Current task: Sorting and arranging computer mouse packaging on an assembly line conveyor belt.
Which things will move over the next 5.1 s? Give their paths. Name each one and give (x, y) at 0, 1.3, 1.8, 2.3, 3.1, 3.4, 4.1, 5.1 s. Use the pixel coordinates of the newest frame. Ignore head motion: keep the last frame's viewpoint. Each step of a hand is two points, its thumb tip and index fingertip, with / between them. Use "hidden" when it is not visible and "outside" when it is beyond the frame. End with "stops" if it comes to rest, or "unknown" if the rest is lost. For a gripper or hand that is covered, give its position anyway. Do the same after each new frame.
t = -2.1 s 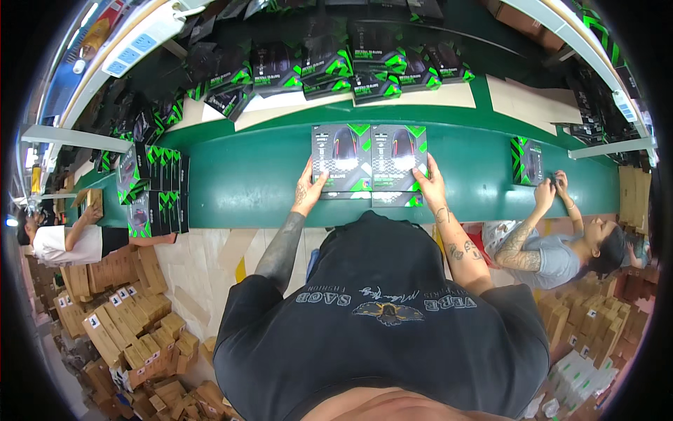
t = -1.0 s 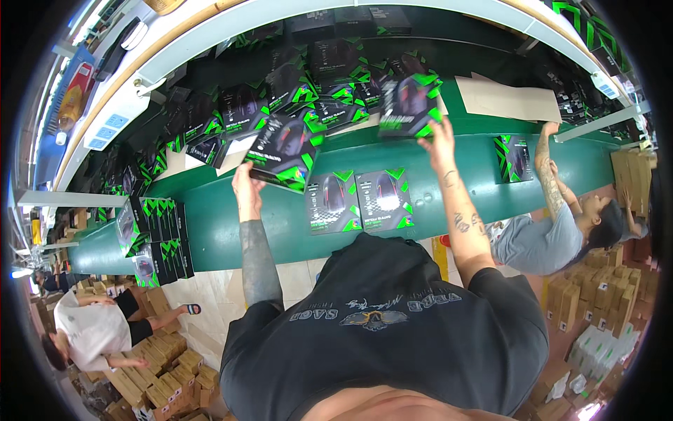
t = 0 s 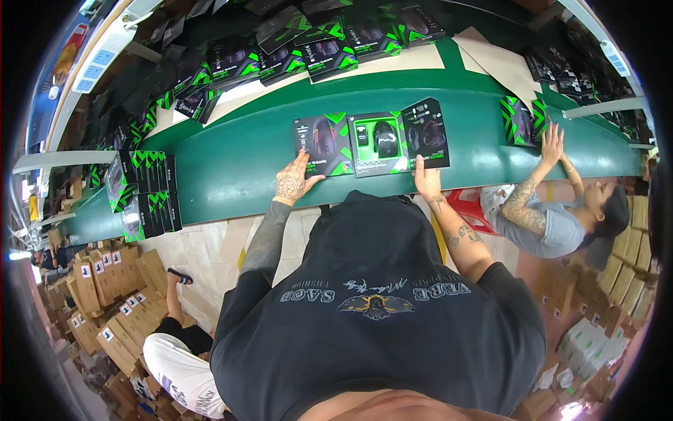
black and green mouse box: (323, 146) (326, 120) (318, 54) hidden hidden hidden hidden hidden
black and green mouse box: (379, 143) (381, 116) (371, 44) hidden hidden hidden hidden hidden
black and green mouse box: hidden hidden hidden (492, 116) (393, 139) (308, 150) (298, 150) (306, 147)
black and green mouse box: hidden hidden hidden hidden hidden (383, 139) (352, 148) (355, 141)
left hand: (321, 178)/(306, 153) (316, 135)/(304, 124) (340, 82)/(327, 70) (308, 176)/(296, 160) (379, 153)/(358, 143) (301, 165)/(288, 151) (300, 184)/(277, 164) (284, 167)/(286, 172)
right hand: (413, 160)/(414, 160) (395, 131)/(407, 118) (429, 69)/(441, 60) (502, 104)/(511, 98) (428, 121)/(418, 121) (397, 139)/(413, 122) (360, 184)/(371, 146) (365, 135)/(369, 128)

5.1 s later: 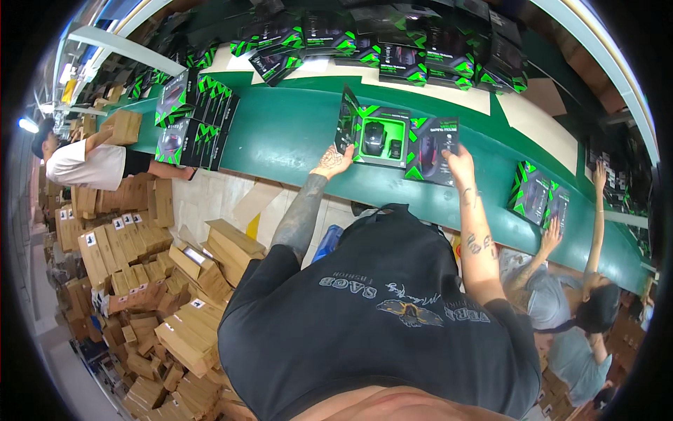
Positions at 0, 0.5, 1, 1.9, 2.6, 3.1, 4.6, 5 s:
black and green mouse box: (382, 137) (358, 139) (359, 141) hidden hidden hidden hidden hidden
black and green mouse box: (432, 151) (428, 148) (410, 151) hidden hidden hidden hidden hidden
black and green mouse box: hidden hidden hidden hidden (300, 22) (236, 48) hidden hidden
black and green mouse box: (529, 192) (529, 192) (529, 192) hidden hidden hidden (558, 177) (528, 180)
left hand: (354, 146)/(351, 152) (338, 176)/(336, 167) (354, 144)/(331, 137) (279, 113)/(268, 106) unknown
right hand: (444, 149)/(448, 145) (391, 212)/(394, 169) (425, 164)/(434, 148) (357, 12)/(360, 4) (304, 5)/(301, 2) (215, 30)/(221, 21) (555, 188)/(573, 195) (560, 205)/(567, 212)

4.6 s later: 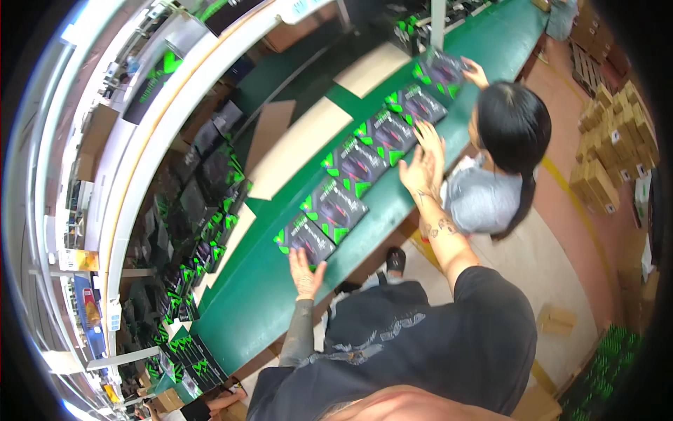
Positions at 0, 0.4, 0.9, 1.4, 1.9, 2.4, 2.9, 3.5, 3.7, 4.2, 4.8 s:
black and green mouse box: (305, 242) (317, 264) (304, 276) (307, 284) (278, 287) (263, 312) (265, 310) (277, 329) (279, 324) (276, 312) (286, 302)
black and green mouse box: (419, 107) (419, 107) (419, 107) (393, 146) (376, 138) (347, 194) (373, 204) stops
left hand: (324, 267)/(299, 253) (358, 261)/(330, 248) (345, 273)/(316, 261) (348, 284)/(322, 266) (311, 306)/(290, 276) (295, 327)/(275, 302) (258, 304)/(244, 314) (284, 312)/(271, 325) (288, 304)/(273, 316) (292, 332)/(268, 316) (273, 333)/(282, 335)
right hand: (397, 162)/(413, 139) (432, 146)/(444, 136) (430, 108)/(442, 96) (433, 151)/(448, 137) (398, 168)/(417, 144) (387, 214)/(400, 182) (406, 174)/(414, 167) (445, 163)/(458, 151) (431, 164)/(450, 152) (381, 214)/(397, 199) (335, 280)/(335, 256)

